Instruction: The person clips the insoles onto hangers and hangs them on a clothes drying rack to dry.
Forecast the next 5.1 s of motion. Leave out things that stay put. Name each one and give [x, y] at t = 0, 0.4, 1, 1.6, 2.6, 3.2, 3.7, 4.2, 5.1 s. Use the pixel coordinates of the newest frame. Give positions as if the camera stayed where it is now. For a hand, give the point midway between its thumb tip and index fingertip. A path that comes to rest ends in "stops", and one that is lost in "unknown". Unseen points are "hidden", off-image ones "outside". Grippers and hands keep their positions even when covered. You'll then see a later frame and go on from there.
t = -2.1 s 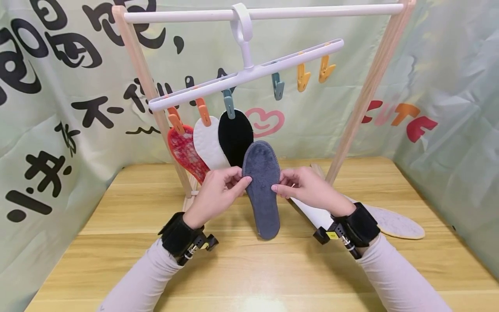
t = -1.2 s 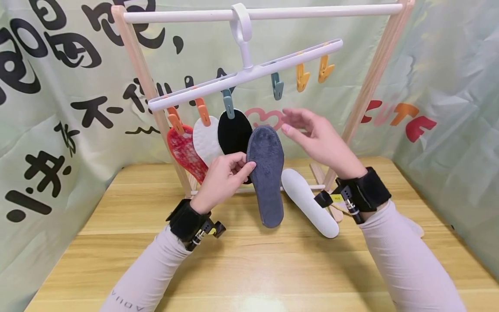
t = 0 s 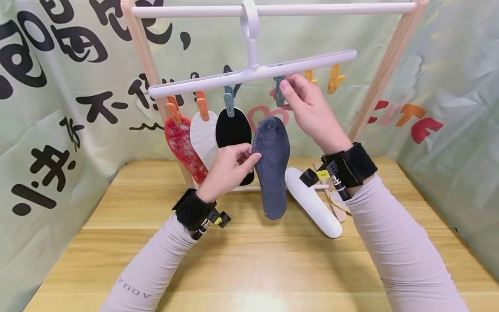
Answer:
dark gray plush insole: [272, 166] [271, 166] [269, 163] [269, 160] [269, 156] [267, 152] [269, 149] [271, 147] [276, 140]
white hanger with colored clips: [254, 74] [247, 75] [245, 76] [244, 77] [242, 77] [241, 76] [242, 75] stops
left hand: [262, 160] [260, 160] [259, 157] [259, 153] [259, 149] [259, 150] [259, 151] [260, 152] [266, 163]
right hand: [281, 82] [275, 86] [271, 87] [270, 87] [268, 89] [268, 92] [277, 105] [285, 115] [297, 136]

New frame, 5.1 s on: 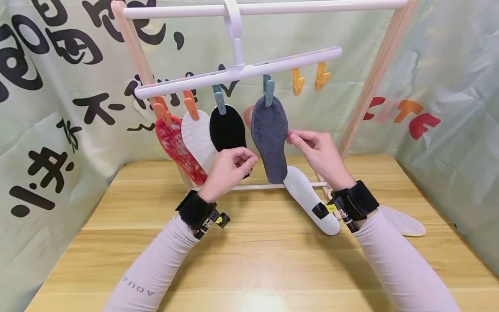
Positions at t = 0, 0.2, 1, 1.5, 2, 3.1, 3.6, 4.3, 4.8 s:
dark gray plush insole: [270, 139] [269, 128] stops
left hand: [261, 162] [265, 164] [280, 177] [287, 185] [288, 192] [290, 198] [290, 198] [290, 195] [289, 190]
right hand: [291, 134] [294, 138] [305, 159] [310, 175] [310, 184] stops

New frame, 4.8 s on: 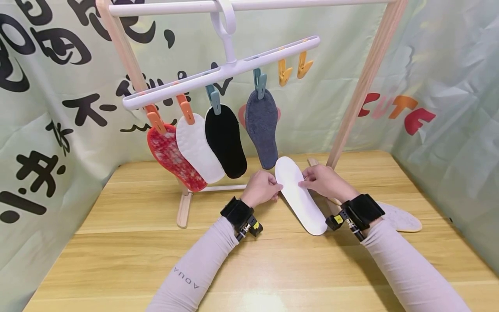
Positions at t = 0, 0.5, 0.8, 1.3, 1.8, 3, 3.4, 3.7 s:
smooth white insole: [299, 195] [297, 191] [297, 188] [298, 185] [295, 177] [291, 158] [288, 156] [288, 155]
left hand: [285, 189] [284, 182] [284, 180] [287, 177] [287, 170] [284, 152] [282, 151] [280, 151]
right hand: [304, 183] [303, 180] [305, 178] [305, 175] [305, 168] [294, 107] [292, 77] [291, 65]

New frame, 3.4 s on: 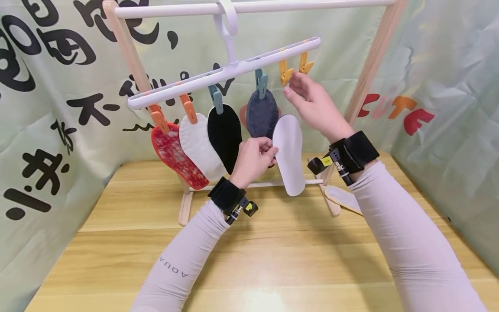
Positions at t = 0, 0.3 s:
right hand: [293, 78] [292, 66]

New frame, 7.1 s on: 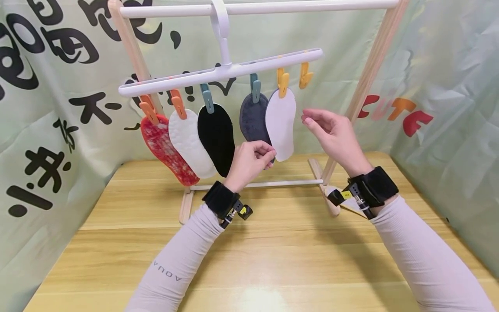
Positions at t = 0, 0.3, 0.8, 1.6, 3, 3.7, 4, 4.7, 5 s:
orange insole with gray underside: [352, 204] [352, 204] [352, 204] [352, 204] [372, 208] [373, 209] [373, 211] [368, 213] [360, 211]
left hand: [280, 154] [283, 158] [290, 168] [303, 180] [327, 200] [338, 208] [340, 210] [328, 209] [322, 208]
right hand: [308, 116] [309, 125] [316, 146] [339, 176] [371, 203] [372, 207] [369, 210] [362, 211] [356, 209]

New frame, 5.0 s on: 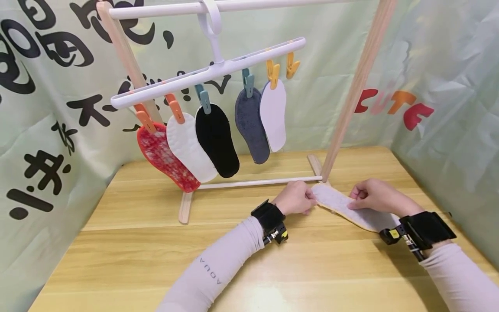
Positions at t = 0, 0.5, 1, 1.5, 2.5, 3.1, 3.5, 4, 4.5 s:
orange insole with gray underside: [353, 208] [343, 204] [334, 195] [323, 181] [307, 185] [307, 198] [311, 192] [311, 185] [308, 181]
left hand: [321, 205] [314, 204] [310, 200] [312, 194] [316, 200] [311, 196] [310, 190] [305, 184] [302, 181]
right hand: [356, 205] [347, 200] [341, 194] [336, 183] [324, 183] [320, 183] [320, 182] [320, 180] [323, 174]

